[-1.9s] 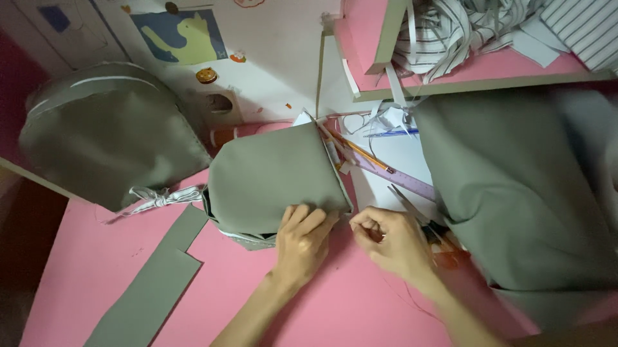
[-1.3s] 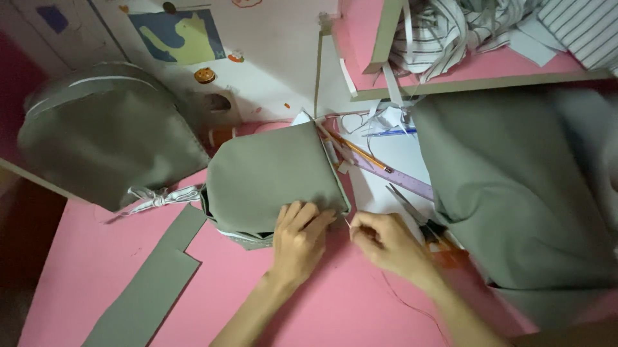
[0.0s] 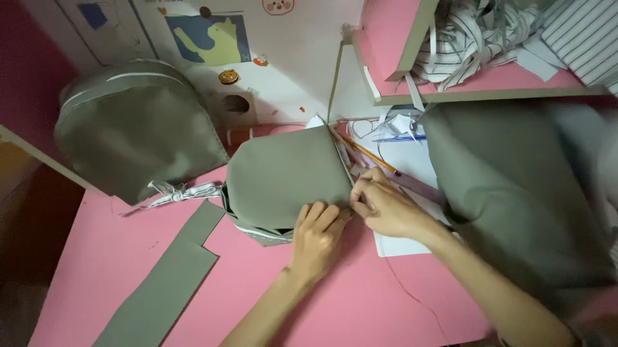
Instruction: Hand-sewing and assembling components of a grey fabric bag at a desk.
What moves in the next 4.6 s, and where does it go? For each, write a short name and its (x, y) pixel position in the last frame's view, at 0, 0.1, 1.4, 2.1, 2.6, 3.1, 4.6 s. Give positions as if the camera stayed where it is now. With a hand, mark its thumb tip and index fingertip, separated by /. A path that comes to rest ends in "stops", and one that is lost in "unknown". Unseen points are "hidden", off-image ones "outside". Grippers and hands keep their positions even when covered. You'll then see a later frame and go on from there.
sewing needle with red thread: (351, 207) (351, 207) (354, 202) (463, 168) (520, 163) hidden hidden
left hand: (345, 213)/(345, 220) (342, 212)/(345, 219) (343, 213)/(343, 221) (346, 222)/(344, 227) (345, 221)/(342, 228) (346, 228)/(344, 217) (299, 236)/(316, 219)
right hand: (355, 207)/(357, 205) (356, 206)/(357, 203) (356, 197)/(355, 194) (485, 139)/(495, 135) (546, 137)/(565, 130) (359, 229)/(357, 219) (345, 233)/(353, 224)

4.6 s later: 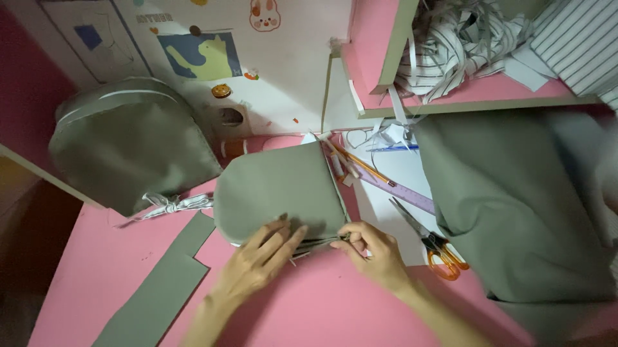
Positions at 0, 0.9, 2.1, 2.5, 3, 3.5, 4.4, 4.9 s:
left hand: (285, 248)/(302, 230) (300, 258)/(297, 238) (318, 258)/(315, 242) (311, 248)/(314, 233) (297, 242)/(315, 241) (300, 246)/(315, 244) (308, 245)/(325, 230) (311, 234)/(328, 225)
right hand: (334, 244)/(342, 235) (339, 233)/(336, 235) (344, 232)/(338, 235) (341, 231)/(339, 235) (329, 239)/(328, 227) (344, 233)/(338, 240) (340, 236)/(340, 211) (398, 199)/(392, 195)

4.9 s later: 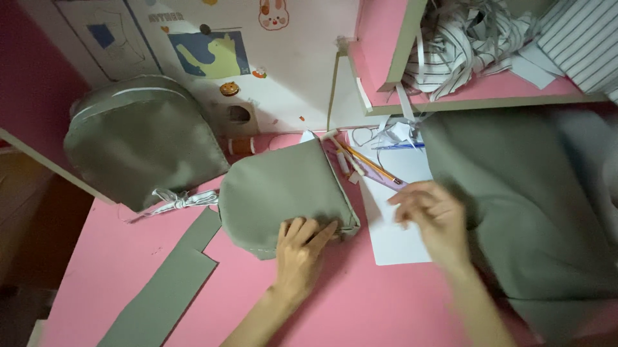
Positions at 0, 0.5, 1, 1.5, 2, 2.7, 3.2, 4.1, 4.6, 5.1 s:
sewing needle with red thread: hidden hidden (366, 221) (347, 212) (353, 216) (348, 222) (346, 222) (347, 227) stops
left hand: (317, 229)/(334, 221) (313, 242)/(334, 223) (316, 241)/(333, 228) (326, 230)/(333, 226) (316, 237)/(333, 227) (316, 241)/(335, 227) (312, 240)/(332, 229) (321, 242)/(335, 233) (324, 246)/(337, 234) (325, 236)/(338, 232)
right hand: (405, 196)/(398, 192) (491, 162)/(507, 169) (374, 217)/(373, 219) (372, 226)/(351, 217) (369, 203)/(355, 212) (368, 210)/(349, 220) (362, 206)/(349, 222) (345, 215)/(348, 224) (345, 225)/(349, 230) (347, 226)/(350, 230)

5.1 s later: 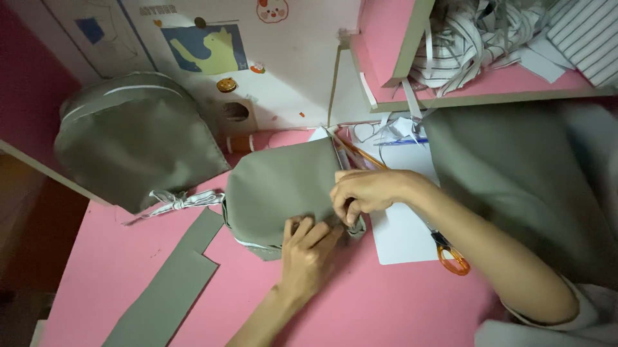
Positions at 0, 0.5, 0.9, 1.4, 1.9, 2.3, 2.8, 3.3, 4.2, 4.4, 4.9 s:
left hand: (327, 232)/(340, 229) (322, 234)/(336, 226) (320, 232)/(334, 227) (318, 234)/(338, 228) (326, 229)/(335, 228) (323, 235)/(337, 226) (328, 229)/(337, 226) (333, 225)/(341, 218) (325, 223)/(336, 221) (329, 224)/(336, 225) (334, 222)/(332, 232)
right hand: (349, 222)/(352, 226) (348, 211)/(355, 218) (354, 196)/(356, 217) (357, 205)/(357, 223) (349, 205)/(353, 219) (350, 204)/(356, 216) (352, 211)/(354, 221) (347, 233)/(341, 217) (355, 210)/(353, 217) (349, 209)/(348, 219) (364, 199)/(355, 219)

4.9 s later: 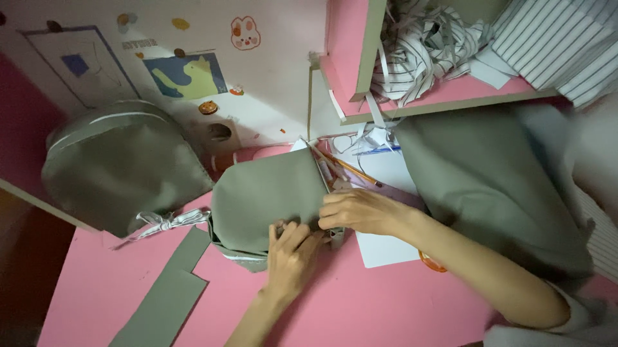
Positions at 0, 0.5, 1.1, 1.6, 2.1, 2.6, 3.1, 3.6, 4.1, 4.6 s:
right hand: (345, 207)/(338, 226) (352, 208)/(340, 226) (329, 213)/(331, 222) (334, 210)/(331, 220) (333, 215)/(326, 223) (335, 238)/(335, 253) (336, 247)/(335, 257) (338, 239)/(332, 241) (335, 246)/(333, 256) (334, 241)/(333, 251)

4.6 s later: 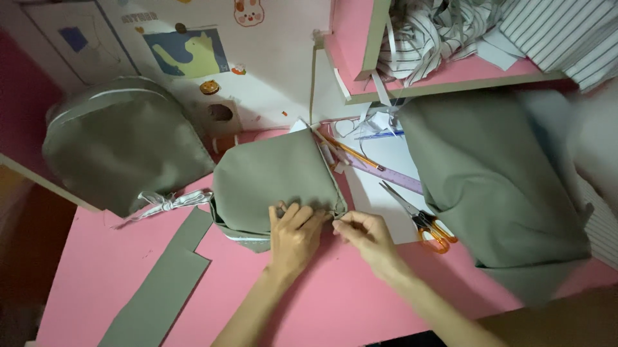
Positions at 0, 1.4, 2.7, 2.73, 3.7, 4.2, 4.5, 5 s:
sewing needle with red thread: (335, 220) (344, 229) (337, 227) (337, 228) (417, 300) (375, 261) (372, 310) (354, 207)
right hand: (336, 224)/(335, 234) (349, 237)/(347, 244) (338, 234)/(338, 236) (338, 234)/(338, 236) (431, 304)/(428, 310) (408, 258)/(411, 261) (400, 308)/(397, 313) (360, 206)/(359, 202)

